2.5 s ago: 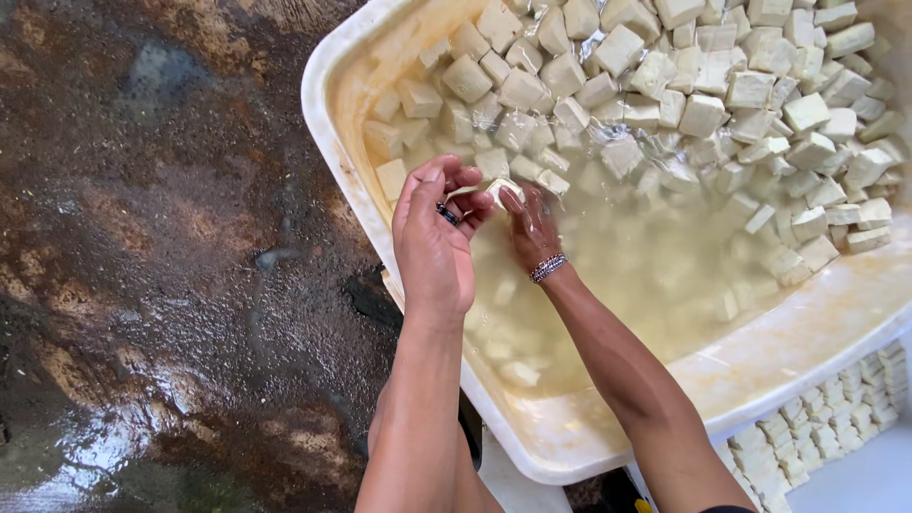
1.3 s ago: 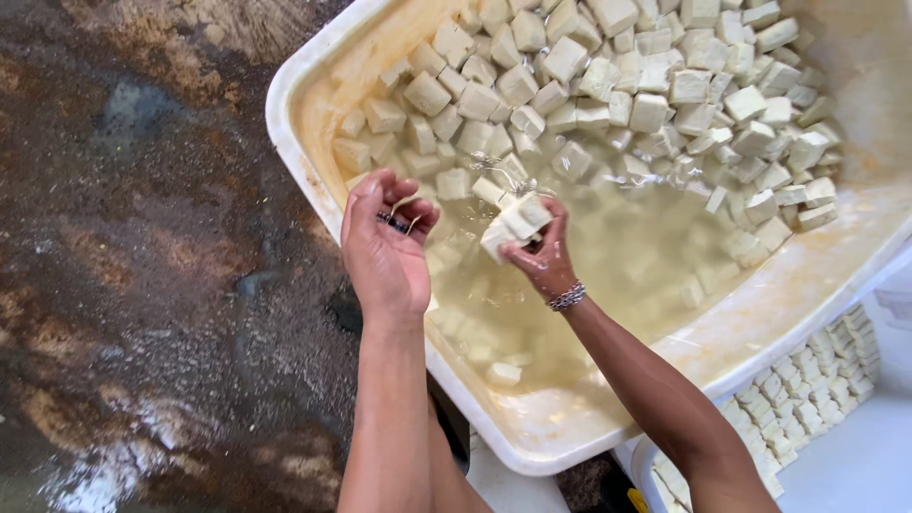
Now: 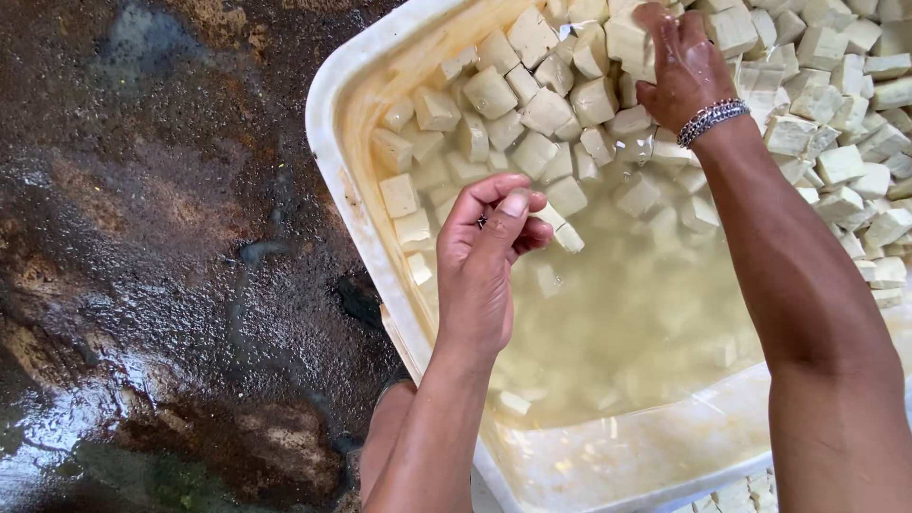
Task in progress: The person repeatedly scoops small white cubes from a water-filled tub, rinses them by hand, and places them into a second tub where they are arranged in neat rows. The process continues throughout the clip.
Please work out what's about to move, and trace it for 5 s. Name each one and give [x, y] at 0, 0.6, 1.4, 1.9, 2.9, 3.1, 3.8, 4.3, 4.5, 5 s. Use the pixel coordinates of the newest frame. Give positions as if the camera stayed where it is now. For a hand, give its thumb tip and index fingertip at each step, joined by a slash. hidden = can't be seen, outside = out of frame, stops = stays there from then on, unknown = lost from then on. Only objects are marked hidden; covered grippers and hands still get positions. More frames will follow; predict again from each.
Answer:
bunch of white tofu cubes: [637, 38] [729, 77] outside outside outside outside outside outside outside [724, 459]
left hand: [512, 202]/[520, 186] [529, 205]/[536, 188] [627, 99]/[617, 55] [626, 184]/[628, 179] [642, 322]/[637, 304] [669, 503]/[671, 475] outside outside [677, 493]/[680, 465] [672, 399]/[637, 372]
right hand: [636, 85]/[661, 10] [680, 88]/[780, 71] outside outside outside outside outside outside outside [730, 487]/[727, 444]

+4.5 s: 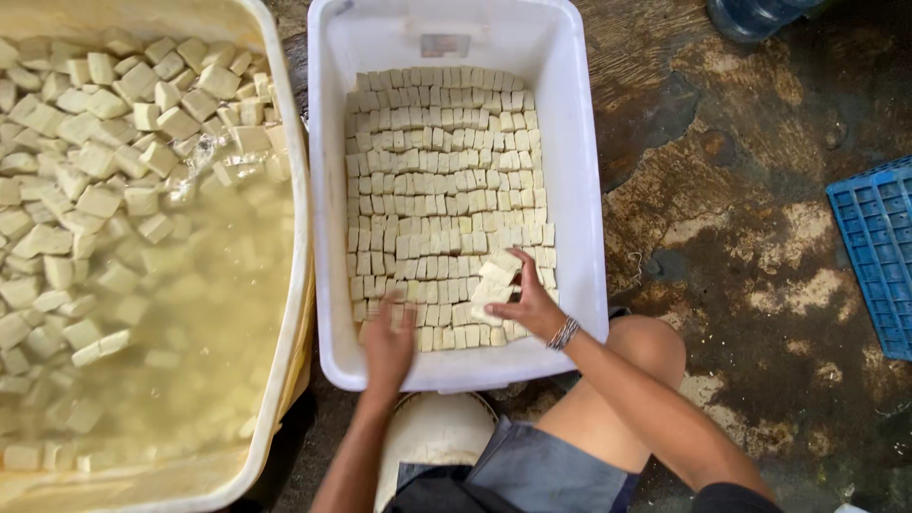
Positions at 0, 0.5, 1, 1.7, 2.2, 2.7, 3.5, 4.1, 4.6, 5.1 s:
bunch of white tofu cubes: [494, 286] [519, 205] [521, 220] hidden hidden hidden hidden hidden hidden hidden
bunch of white tofu cubes: hidden hidden hidden hidden hidden hidden [302, 237] [231, 266] [226, 307] [229, 275]
left hand: [413, 305]/[400, 288] [323, 282]/[292, 302] [323, 280]/[292, 302] [345, 265]/[322, 274] [153, 328]/[164, 316] [135, 326]/[152, 312] [76, 345]/[97, 329] [195, 300]/[218, 284] [192, 307]/[205, 281] [205, 293]/[232, 263]
right hand: [483, 309]/[505, 244] [544, 210]/[509, 197] [508, 230]/[504, 223] [452, 193]/[451, 180] [323, 166]/[305, 161] [347, 161]/[344, 152] [305, 247]/[283, 228] [240, 281]/[239, 250] [235, 346]/[233, 312] [233, 301]/[210, 265]

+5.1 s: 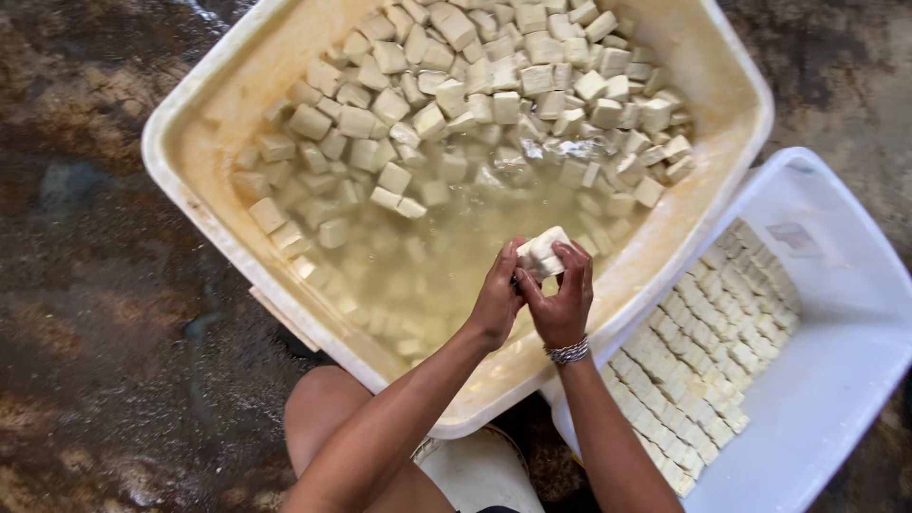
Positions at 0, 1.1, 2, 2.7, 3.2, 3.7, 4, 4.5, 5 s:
bunch of white tofu cubes: [543, 254] [734, 486] [669, 510] [664, 448] [643, 417] [671, 340] [648, 351] [636, 347] hidden
left hand: [512, 246]/[532, 236] [518, 303]/[531, 302] [681, 467]/[661, 473] [613, 413]/[637, 411] [628, 408]/[619, 391] [563, 338]/[538, 308] [565, 342]/[537, 306] [577, 342]/[542, 313] [489, 280]/[483, 271]
right hand: [523, 271]/[561, 244] [721, 501]/[761, 475] outside [636, 452]/[708, 457] [621, 424]/[671, 410] [669, 369]/[666, 333] [659, 377]/[629, 342] [633, 355]/[634, 338] [642, 247]/[637, 239]

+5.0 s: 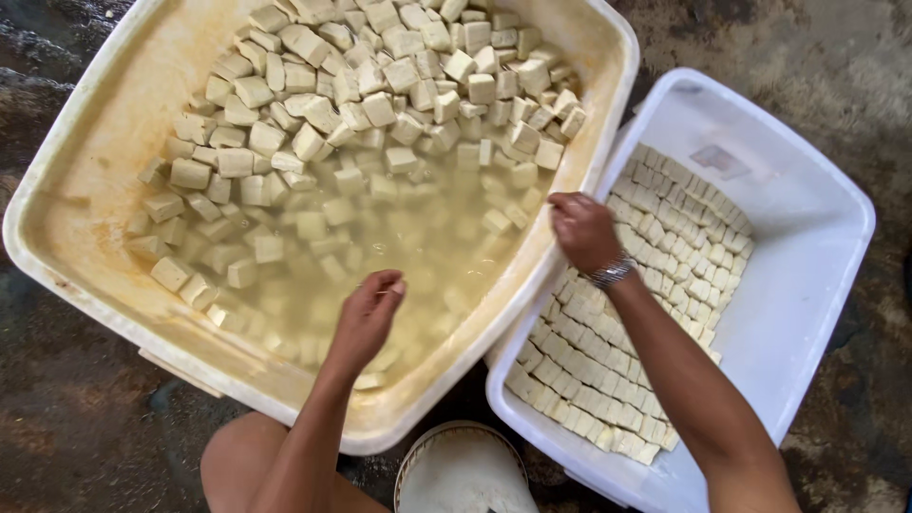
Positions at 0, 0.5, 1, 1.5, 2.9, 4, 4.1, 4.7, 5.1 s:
bunch of white tofu cubes: hidden hidden [412, 162] [409, 163] [362, 195] [346, 218] [348, 221] [426, 275] [551, 359]
left hand: [401, 282]/[400, 273] [237, 219]/[249, 213] [238, 229]/[250, 222] [230, 227]/[244, 219] [183, 239]/[200, 229] [187, 236]/[199, 225] [191, 239]/[202, 229] [396, 248]/[421, 242] [516, 328]/[527, 316]
right hand: [555, 210]/[551, 204] [504, 233]/[504, 215] [410, 174]/[418, 149] [406, 172]/[420, 152] [355, 214]/[377, 174] [339, 245]/[356, 197] [334, 239]/[368, 195] [427, 304]/[448, 266] [547, 382]/[576, 361]

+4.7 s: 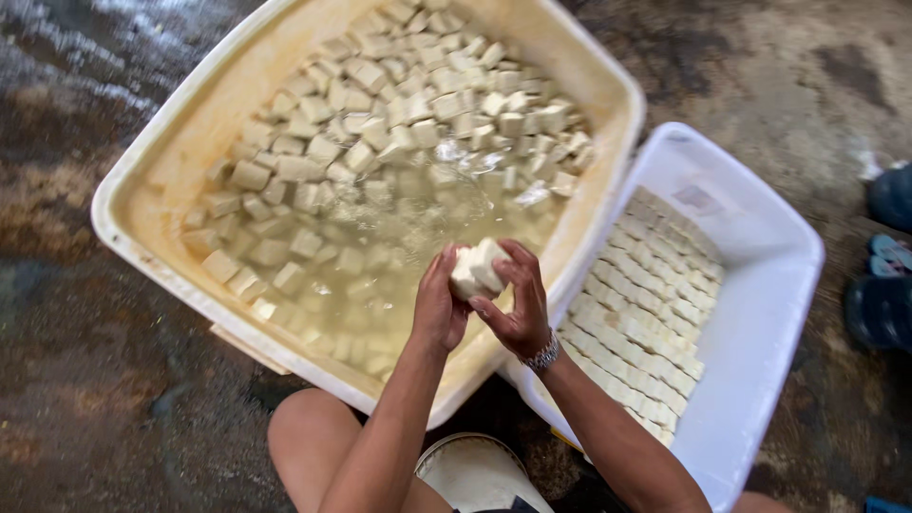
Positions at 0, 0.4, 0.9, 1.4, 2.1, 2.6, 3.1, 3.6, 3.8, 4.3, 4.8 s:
bunch of white tofu cubes: [479, 271] [582, 351] [616, 383] [595, 387] [595, 282] [572, 308] [575, 287] hidden hidden hidden hidden
bunch of white tofu cubes: hidden hidden hidden hidden hidden hidden hidden hidden hidden [436, 251] [379, 267]
left hand: [446, 249]/[466, 246] [546, 327]/[553, 318] [574, 357]/[594, 352] [564, 374]/[574, 365] [532, 394]/[522, 375] [502, 415]/[495, 394] [466, 354]/[465, 335] [313, 220]/[322, 217] [277, 221]/[291, 217] [262, 224]/[274, 218] [236, 244]/[250, 238]
right hand: [474, 299]/[502, 263] [578, 371]/[606, 350] [597, 403]/[641, 379] [577, 410]/[622, 383] [585, 305]/[598, 268] [577, 326]/[561, 298] [602, 267]/[597, 257] [521, 256]/[516, 252] [527, 278]/[521, 266] [433, 259]/[435, 246] [367, 283]/[361, 249]

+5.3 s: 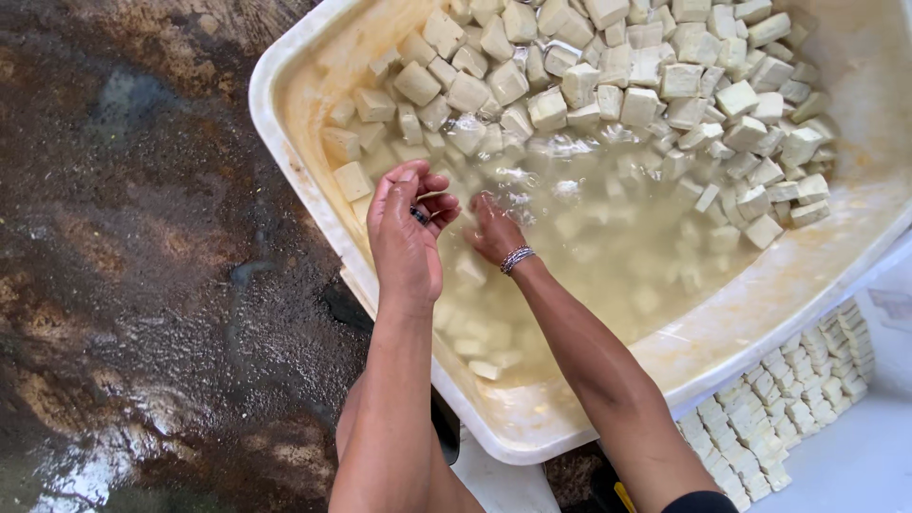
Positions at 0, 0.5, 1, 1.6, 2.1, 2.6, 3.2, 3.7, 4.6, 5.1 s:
bunch of white tofu cubes: [477, 221] [456, 267] [478, 237] [444, 182] [531, 177] [665, 383] [663, 422] [667, 308] hidden hidden
left hand: [406, 176]/[420, 168] [365, 179]/[380, 170] [337, 186]/[355, 177] [363, 184]/[378, 170] [476, 183]/[484, 174] [644, 324]/[649, 348] [659, 391]/[632, 363] [644, 365]/[609, 359] [654, 370]/[619, 350] [636, 339]/[620, 304]
right hand: [462, 229]/[474, 197] [456, 291]/[460, 254] [472, 253]/[489, 214] [431, 217]/[437, 167] [515, 198]/[557, 153] [649, 408]/[721, 389] [638, 442]/[687, 409] [660, 323]/[678, 284] [752, 305]/[751, 294] [661, 149]/[688, 114]

